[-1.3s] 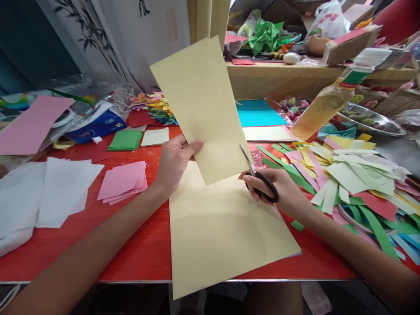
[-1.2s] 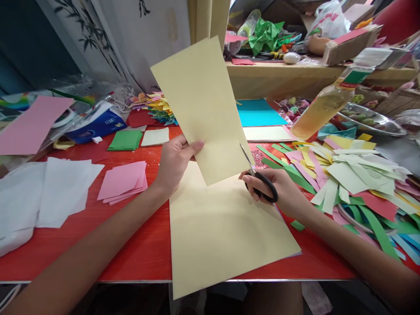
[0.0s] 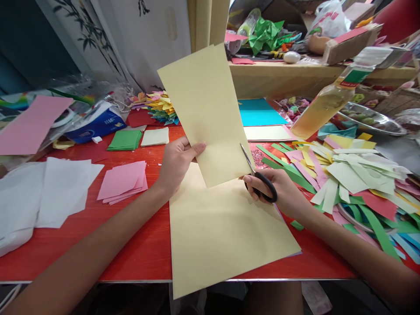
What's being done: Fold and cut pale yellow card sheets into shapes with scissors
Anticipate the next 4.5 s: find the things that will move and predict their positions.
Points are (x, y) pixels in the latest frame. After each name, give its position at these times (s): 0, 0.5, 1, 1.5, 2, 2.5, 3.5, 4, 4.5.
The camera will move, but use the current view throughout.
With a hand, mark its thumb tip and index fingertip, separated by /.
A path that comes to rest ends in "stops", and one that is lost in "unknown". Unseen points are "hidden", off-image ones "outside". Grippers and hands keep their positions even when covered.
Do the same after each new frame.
folded pale yellow card sheet: (207, 116) (207, 116) (207, 116) (207, 115) (208, 117) (211, 122) (215, 129) (216, 130) (219, 133)
left hand: (209, 143)/(209, 138) (208, 143)/(209, 138) (208, 144)/(208, 140) (208, 144)/(209, 138) (208, 144)/(208, 140) (210, 146)/(211, 145) (216, 151)/(215, 151) (216, 151)/(215, 152) (217, 153)/(217, 154)

